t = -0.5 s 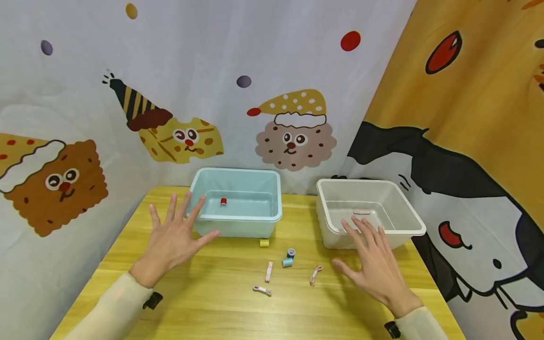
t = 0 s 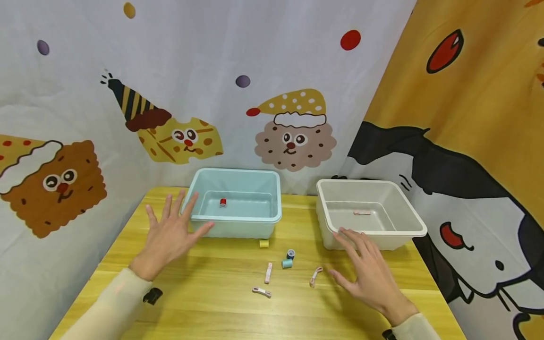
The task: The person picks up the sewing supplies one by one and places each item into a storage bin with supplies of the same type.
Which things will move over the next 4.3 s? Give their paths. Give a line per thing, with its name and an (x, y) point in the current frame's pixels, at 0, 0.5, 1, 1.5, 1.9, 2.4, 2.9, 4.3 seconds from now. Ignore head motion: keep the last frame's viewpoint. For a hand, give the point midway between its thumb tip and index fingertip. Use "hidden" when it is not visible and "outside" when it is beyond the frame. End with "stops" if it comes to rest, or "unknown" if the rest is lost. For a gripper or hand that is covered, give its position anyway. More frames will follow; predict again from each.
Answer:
right hand: (333, 254) (324, 263) (317, 271) (314, 273) (311, 277) (311, 282) (313, 283) (316, 270)

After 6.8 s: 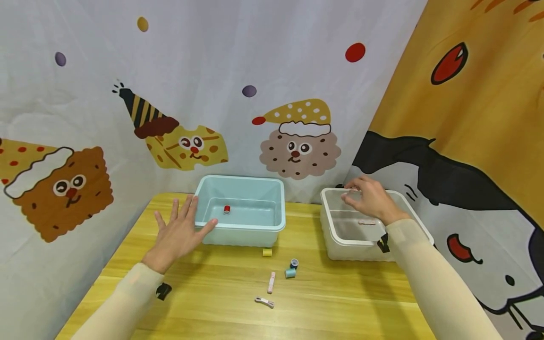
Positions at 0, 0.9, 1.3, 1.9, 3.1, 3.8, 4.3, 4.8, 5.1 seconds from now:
pink sewing clip: (345, 195) (339, 227) stops
right hand: (345, 195) (343, 201) (338, 213) (322, 235) (298, 263) (289, 273) (288, 277) stops

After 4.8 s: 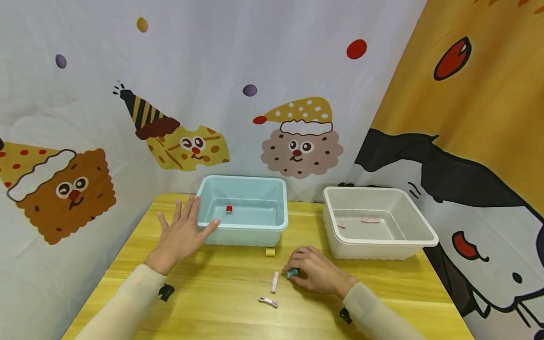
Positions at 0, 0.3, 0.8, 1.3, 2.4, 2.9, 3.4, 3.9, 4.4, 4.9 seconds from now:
light blue thread spool: (292, 273) (290, 271) (289, 266) (288, 258) (285, 213) (277, 200) (263, 190) (250, 185) (244, 181) (241, 209)
right hand: (289, 278) (287, 276) (286, 271) (285, 262) (282, 217) (273, 204) (259, 193) (247, 187) (241, 182) (241, 181)

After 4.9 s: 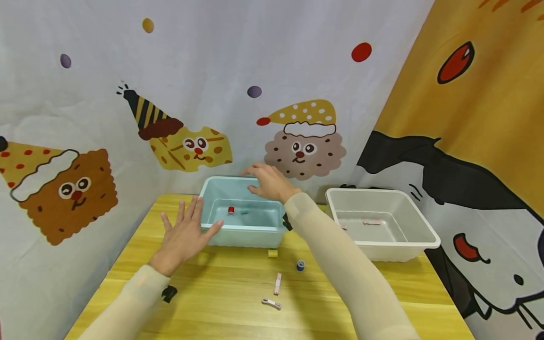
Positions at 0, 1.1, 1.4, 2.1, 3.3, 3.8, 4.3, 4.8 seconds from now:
right hand: (244, 182) (252, 199) (255, 207) (264, 227) (290, 267) (297, 267) stops

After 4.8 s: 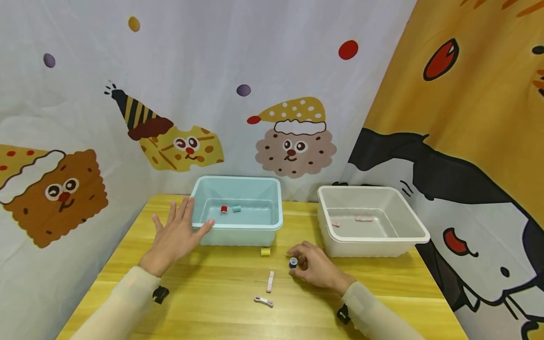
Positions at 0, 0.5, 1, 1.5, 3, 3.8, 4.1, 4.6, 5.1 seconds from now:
dark blue thread spool: (293, 263) (293, 262) (293, 262) (293, 258) (287, 216) (275, 197) (271, 193) (262, 187) (254, 183)
right hand: (290, 264) (291, 266) (292, 267) (290, 262) (287, 219) (274, 200) (269, 196) (260, 190) (252, 184)

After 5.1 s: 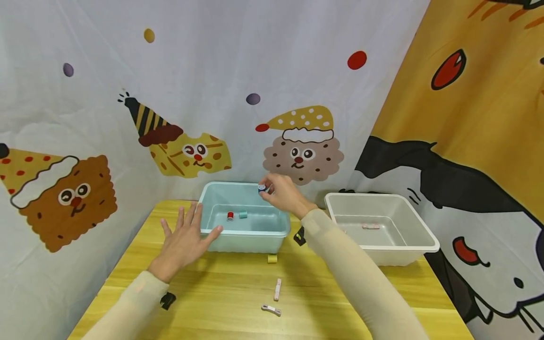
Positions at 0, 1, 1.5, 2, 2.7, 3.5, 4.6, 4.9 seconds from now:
dark blue thread spool: (262, 189) (257, 196) (248, 228) stops
right hand: (260, 190) (256, 184) (256, 187) (260, 198) (264, 218) (274, 248) (272, 294) (271, 303)

